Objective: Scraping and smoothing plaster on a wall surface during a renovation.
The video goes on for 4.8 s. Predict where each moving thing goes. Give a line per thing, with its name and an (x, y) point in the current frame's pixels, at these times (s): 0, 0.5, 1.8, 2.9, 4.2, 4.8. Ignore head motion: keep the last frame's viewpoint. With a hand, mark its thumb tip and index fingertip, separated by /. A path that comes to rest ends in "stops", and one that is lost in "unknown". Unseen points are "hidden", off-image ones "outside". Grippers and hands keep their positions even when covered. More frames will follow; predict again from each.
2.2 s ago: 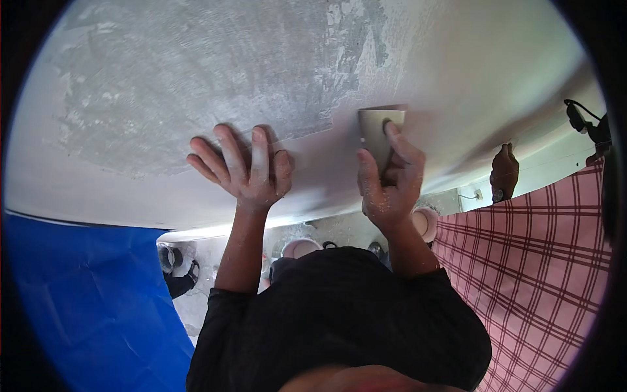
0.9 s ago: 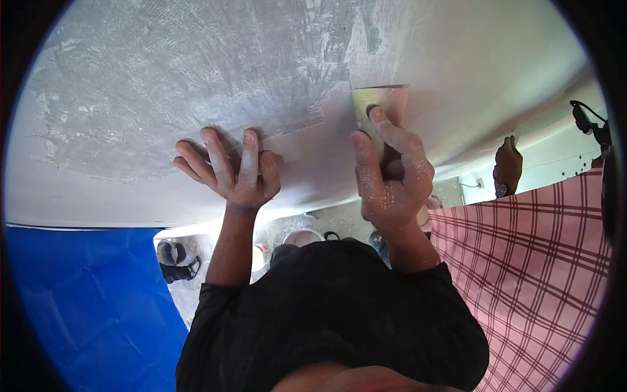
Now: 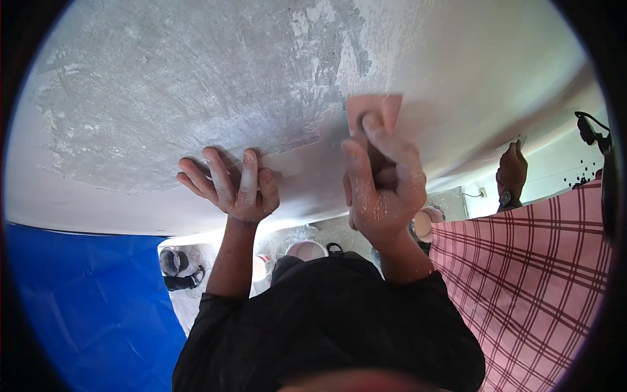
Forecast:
metal putty knife with wooden handle: (374, 129) (356, 177) (343, 144) (333, 150) (400, 128) (391, 128)
left hand: (262, 173)/(254, 146) (309, 211)/(312, 176) (339, 127)/(360, 144) (325, 141)/(339, 143) (143, 196)/(118, 198) (145, 200)/(119, 199)
right hand: (343, 149)/(361, 127) (357, 188)/(356, 161) (433, 123)/(491, 92) (409, 124)/(469, 95) (387, 129)/(383, 137) (385, 131)/(381, 138)

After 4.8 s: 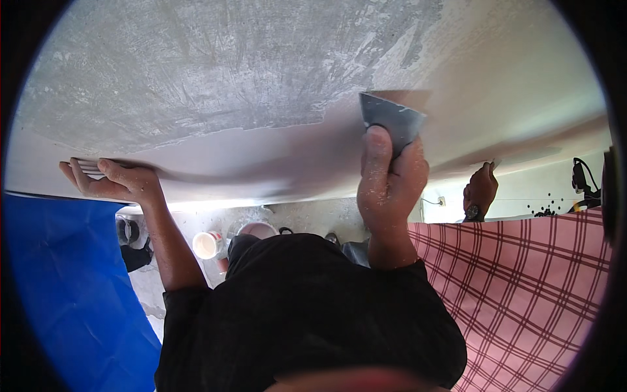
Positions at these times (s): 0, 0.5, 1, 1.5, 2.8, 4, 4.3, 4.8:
metal putty knife with wooden handle: (393, 125) (384, 127) (410, 125) (393, 129) (330, 167) (157, 173) (255, 193) (330, 157)
left hand: (104, 162)/(75, 158) (104, 161)/(76, 157) (108, 161)/(78, 157) (110, 159)/(77, 156) (82, 166)/(59, 159) (89, 158)/(65, 153) (90, 167)/(64, 167) (267, 167)/(293, 169)
right hand: (387, 127)/(380, 134) (358, 133)/(369, 115) (380, 129)/(386, 119) (372, 135)/(373, 135) (345, 143)/(337, 159) (152, 157)/(158, 160) (260, 168)/(257, 181) (340, 139)/(324, 151)

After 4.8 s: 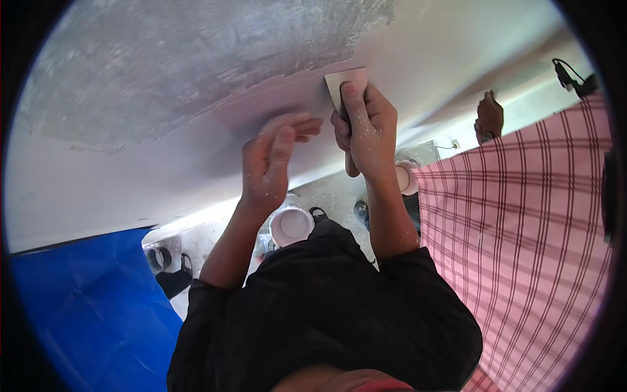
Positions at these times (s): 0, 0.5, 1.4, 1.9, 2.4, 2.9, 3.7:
metal putty knife with wooden handle: (346, 103) (346, 94) (339, 89) (348, 84) (343, 87) (367, 78) (388, 71)
left hand: (289, 125)/(313, 124) (337, 108)/(336, 108) (330, 100)/(329, 109) (337, 91)/(342, 104) (337, 92)/(336, 103) (362, 85)/(363, 100) (386, 72)/(382, 92)
right hand: (350, 83)/(338, 100) (351, 89)/(343, 104) (339, 96)/(334, 109) (350, 84)/(343, 95) (348, 83)/(336, 96) (375, 71)/(360, 84) (392, 64)/(386, 85)

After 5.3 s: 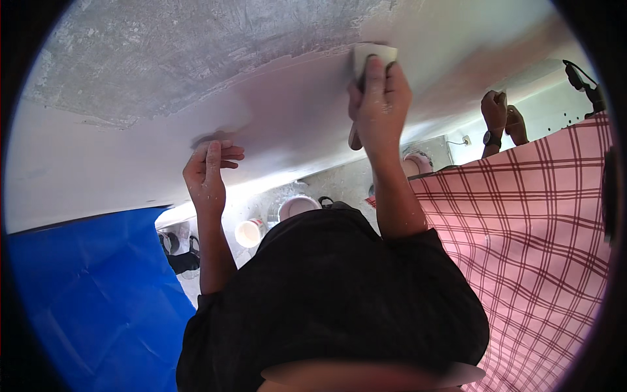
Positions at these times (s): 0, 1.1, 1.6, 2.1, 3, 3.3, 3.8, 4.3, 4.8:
metal putty knife with wooden handle: (370, 74) (331, 103) (314, 109) (299, 102) (297, 94) (280, 107) (278, 95) (288, 216) (181, 158)
left hand: (214, 143)/(230, 142) (82, 145)/(90, 120) unknown
right hand: (371, 59)/(358, 71) (325, 76)/(318, 96) (306, 88)/(305, 80) (294, 85)/(289, 86) (290, 82)/(288, 91) (280, 95)/(280, 106) (283, 109)/(282, 76) (285, 208)/(289, 210) (185, 171)/(173, 142)

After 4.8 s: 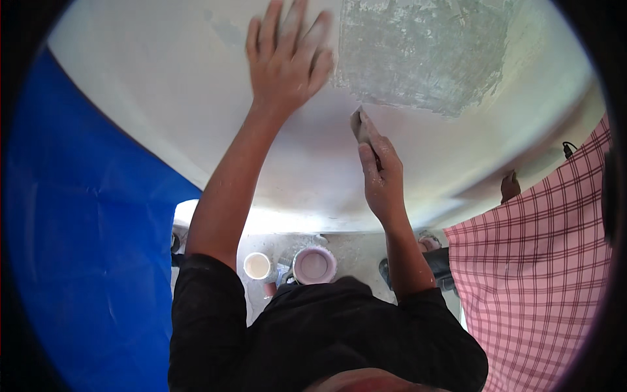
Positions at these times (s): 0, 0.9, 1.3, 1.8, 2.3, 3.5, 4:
metal putty knife with wooden handle: (363, 133) (358, 125) (357, 124) (363, 121) (372, 117) (387, 113) (369, 105)
left hand: (328, 41)/(322, 15) (307, 124)/(299, 98) (303, 125)/(298, 101) unknown
right hand: (360, 145)/(364, 118) (352, 126)/(350, 132) (353, 122)/(350, 129) (357, 120)/(355, 127) (368, 117)/(363, 121) (385, 109)/(379, 119) (366, 105)/(362, 117)

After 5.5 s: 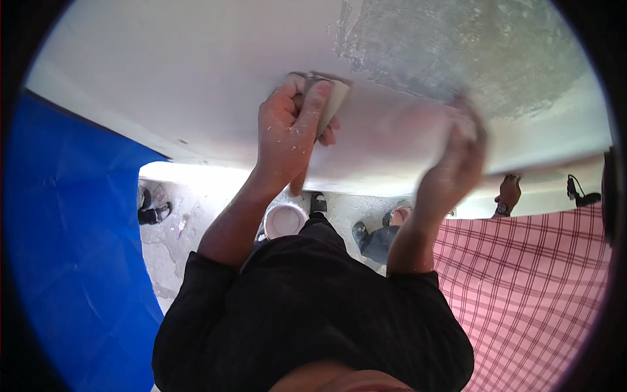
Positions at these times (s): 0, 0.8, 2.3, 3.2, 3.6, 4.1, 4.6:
metal putty knife with wooden handle: (321, 108) (318, 102) (336, 98) (350, 86) (347, 85) (326, 78) (336, 77)
left hand: (317, 82)/(326, 93) (320, 86)/(324, 95) (336, 81)/(336, 91) (357, 72)/(351, 81) (355, 68)/(354, 79) (336, 65)/(336, 75) (349, 55)/(348, 70)
right hand: (445, 124)/(457, 113) (474, 121)/(510, 120) unknown

